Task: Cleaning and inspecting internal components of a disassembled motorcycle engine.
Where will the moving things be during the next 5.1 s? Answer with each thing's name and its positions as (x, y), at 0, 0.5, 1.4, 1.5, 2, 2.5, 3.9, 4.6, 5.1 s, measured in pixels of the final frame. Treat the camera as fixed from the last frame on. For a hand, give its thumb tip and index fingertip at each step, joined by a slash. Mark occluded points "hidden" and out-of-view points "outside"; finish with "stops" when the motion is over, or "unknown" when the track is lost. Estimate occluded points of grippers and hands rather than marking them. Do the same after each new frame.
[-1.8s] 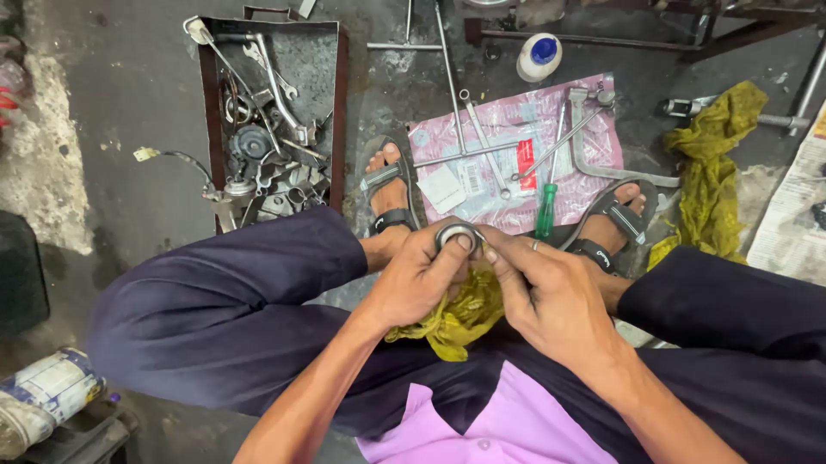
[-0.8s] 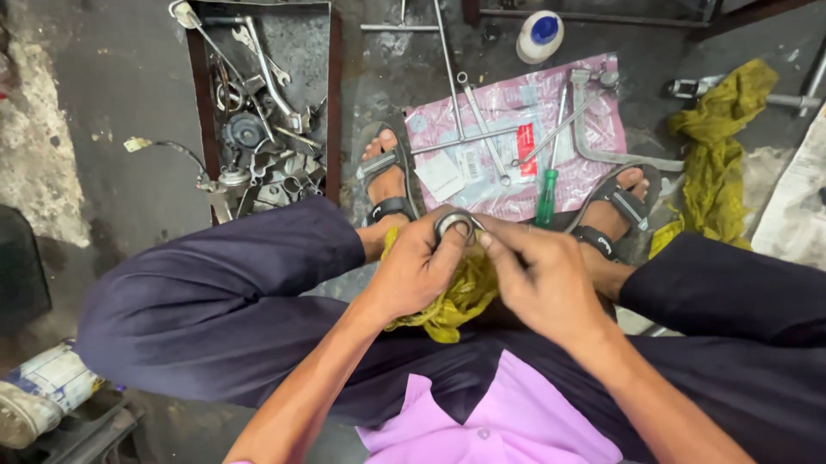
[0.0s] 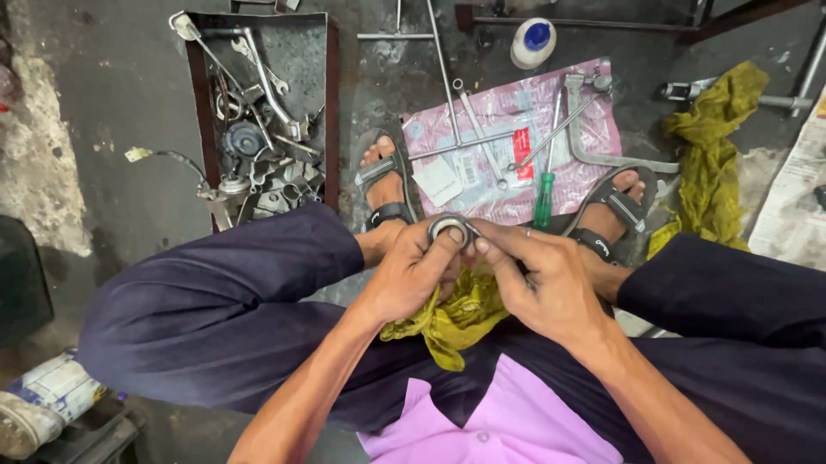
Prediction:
round metal cap: (448, 232) (451, 241) (470, 242) (473, 233) (485, 225) (482, 225) (480, 231) (486, 209) (486, 203)
crumpled yellow rag: (458, 316) (457, 318) (413, 249) (425, 244) (421, 233) (441, 220) (411, 234) (469, 276) (490, 303)
thin metal pick: (474, 232) (475, 243) (488, 241) hidden hidden hidden hidden hidden hidden
left hand: (458, 232)/(470, 253) (459, 246)/(471, 260) (476, 255)/(482, 234) (477, 249)/(476, 226) (491, 240)/(499, 217) (500, 229)/(496, 214) (484, 247)/(497, 215) (481, 208)/(500, 200) (494, 206)/(505, 193)
right hand: (487, 247)/(474, 219) (499, 262)/(479, 225) (494, 249)/(505, 257) (500, 246)/(504, 251) (513, 229)/(504, 227) (511, 229)/(500, 227) (508, 234)/(525, 248) (509, 217)/(529, 229) (512, 215)/(533, 226)

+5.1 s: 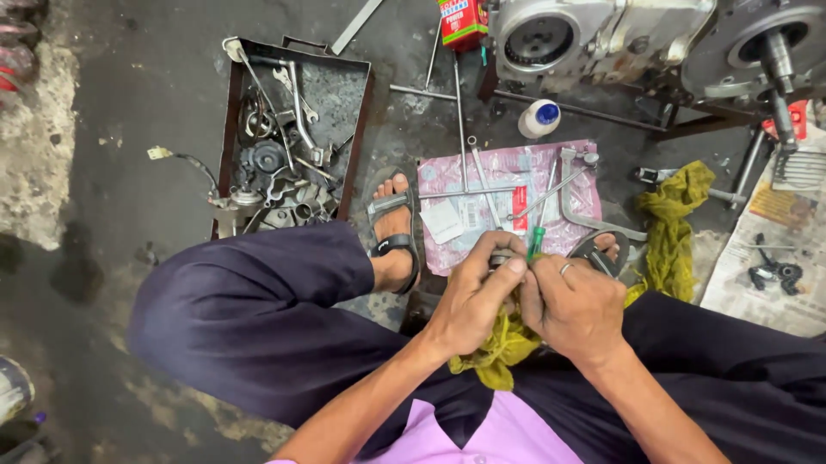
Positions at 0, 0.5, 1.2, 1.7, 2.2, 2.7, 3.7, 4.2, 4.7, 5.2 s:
round metal cap: (505, 259) (505, 259) (504, 257) (513, 265) (522, 285) (522, 282) (516, 293) (514, 287) (498, 274) (499, 267)
crumpled yellow rag: (501, 345) (501, 341) (508, 321) (470, 305) (447, 299) (445, 295) (484, 343) (482, 343) hidden hidden
left hand: (514, 263)/(519, 252) (509, 261)/(517, 249) (514, 262)/(515, 249) (520, 268)/(520, 257) (533, 287)/(526, 280) (536, 292)/(520, 276) (521, 293)/(525, 302) (518, 292)/(521, 296) (500, 273)/(506, 279) (501, 264)/(509, 268)
right hand: (524, 272)/(541, 283) (521, 275)/(541, 283) (550, 286)/(543, 254) (551, 298)/(560, 292) (544, 312)/(558, 308) (544, 310)/(549, 304) (539, 322)/(564, 329) (541, 317)/(562, 329) (517, 304)/(528, 314) (517, 287)/(526, 284)

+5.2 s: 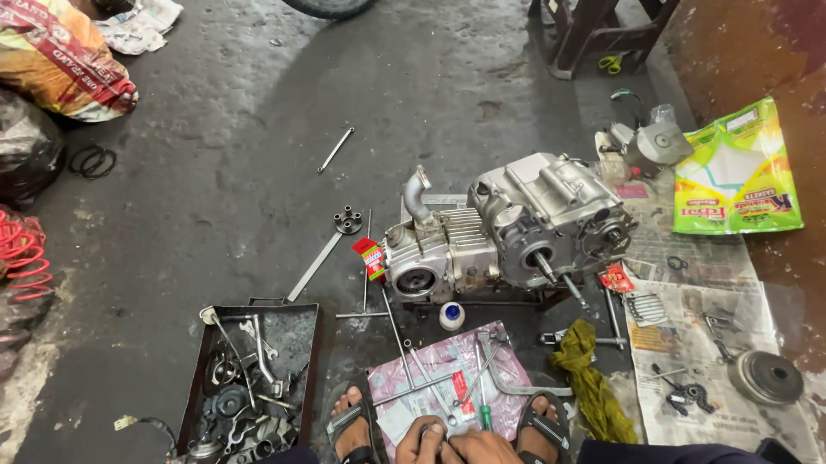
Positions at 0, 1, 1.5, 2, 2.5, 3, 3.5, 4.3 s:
round metal cap: (435, 430) (423, 431) (420, 438) (416, 445) (419, 442) (431, 433) (445, 422) (442, 428)
crumpled yellow rag: hidden (403, 411) (430, 427) (480, 442) (476, 430) (429, 398) outside outside
left hand: (436, 428)/(444, 429) (412, 424)/(430, 430) (416, 418)/(424, 427) (425, 436)/(411, 425) (423, 433)/(405, 417) (428, 426)/(425, 411) (424, 419)/(449, 417) (433, 418)/(442, 449)
right hand: (447, 443)/(455, 438) (439, 452)/(437, 434) unknown

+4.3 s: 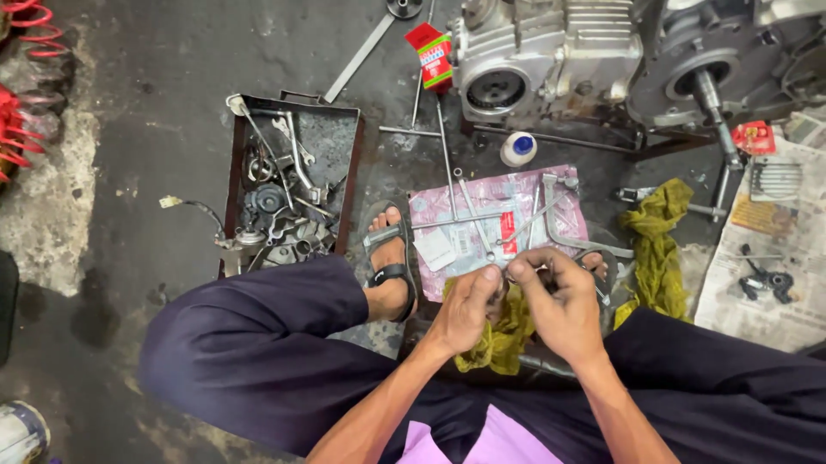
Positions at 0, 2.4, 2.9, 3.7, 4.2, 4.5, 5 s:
round metal cap: (499, 281) hidden hidden (563, 262) (508, 281) (507, 285) (509, 295)
crumpled yellow rag: (499, 335) hidden hidden (481, 251) stops
black rubber O-ring: outside outside outside (701, 212) (515, 285) (517, 288) (514, 297)
right hand: (514, 268)/(514, 268) outside outside (711, 291)/(731, 265) (510, 308)/(510, 267) (499, 313)/(502, 273) (532, 290)/(521, 277)

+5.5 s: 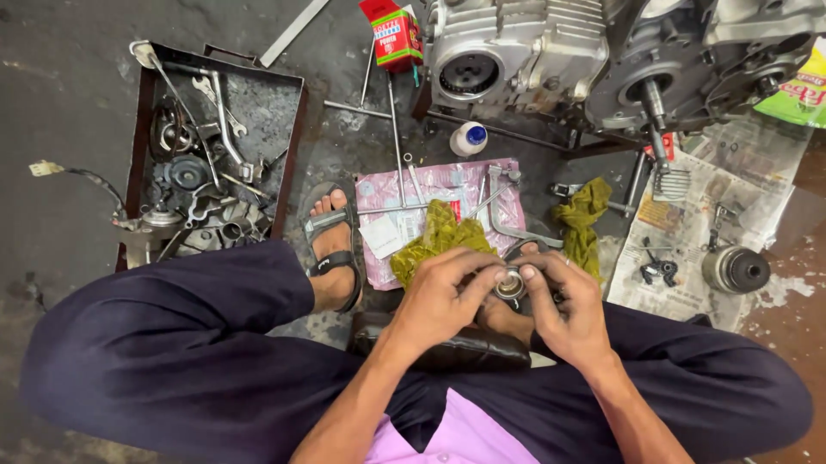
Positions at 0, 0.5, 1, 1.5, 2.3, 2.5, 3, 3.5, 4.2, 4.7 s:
round metal cap: (510, 282) (506, 280) (512, 277) (510, 283) (514, 267) (514, 261) (515, 266) (518, 270) (516, 280) (512, 289)
thin metal pick: hidden hidden hidden hidden (586, 282) (580, 280) (586, 279) (587, 292) (588, 301) (581, 304)
black rubber O-ring: (511, 286) (508, 284) (513, 280) (511, 286) (515, 269) (514, 263) (516, 268) (519, 272) (517, 282) (514, 291)
right hand: (526, 270)/(517, 264) (525, 269)/(517, 256) (536, 276)/(519, 259) (534, 284)/(525, 266) (527, 279)/(529, 253) (523, 277)/(525, 246) (528, 286)/(525, 249) (535, 284)/(532, 254) (539, 286)/(534, 266) (537, 292)/(530, 284)

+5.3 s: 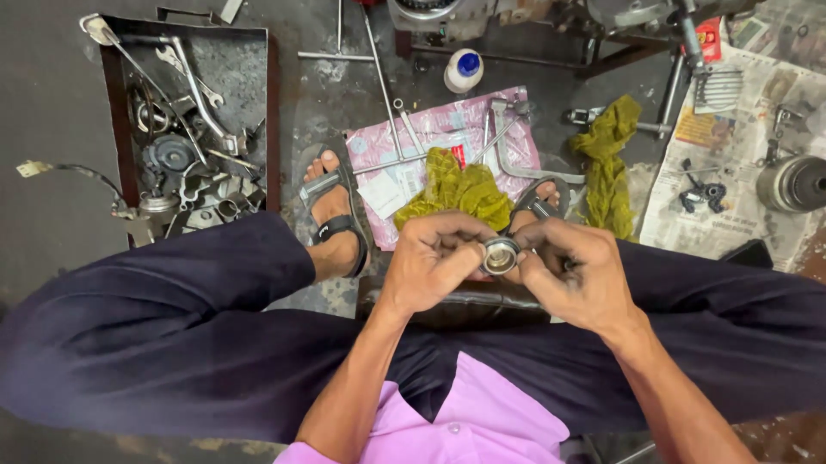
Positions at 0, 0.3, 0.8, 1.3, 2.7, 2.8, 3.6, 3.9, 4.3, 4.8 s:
round metal cap: (499, 255) (495, 255) (497, 262) (486, 265) (491, 264) (509, 251) (517, 268) (518, 271) (524, 275) (511, 257)
black rubber O-ring: (499, 258) (495, 258) (500, 265) (488, 270) (492, 269) (508, 257) (517, 273) (518, 276) (524, 280) (511, 260)
left hand: (474, 249)/(491, 240) (473, 246)/(491, 240) (495, 236)/(502, 242) (487, 233)/(497, 246) (480, 218)/(490, 221) (481, 237)/(483, 212) (494, 279)/(494, 258) (495, 283)/(491, 273) (491, 281)/(491, 271) (486, 267)/(512, 222)
right hand: (526, 256)/(519, 246) (517, 262)/(515, 247) (520, 253)/(508, 254) (513, 267)/(516, 252) (521, 271)/(522, 263) (534, 261)/(538, 254) (544, 273)/(547, 262) (543, 276)/(553, 266) (551, 275)/(561, 276) (520, 282)/(553, 255)

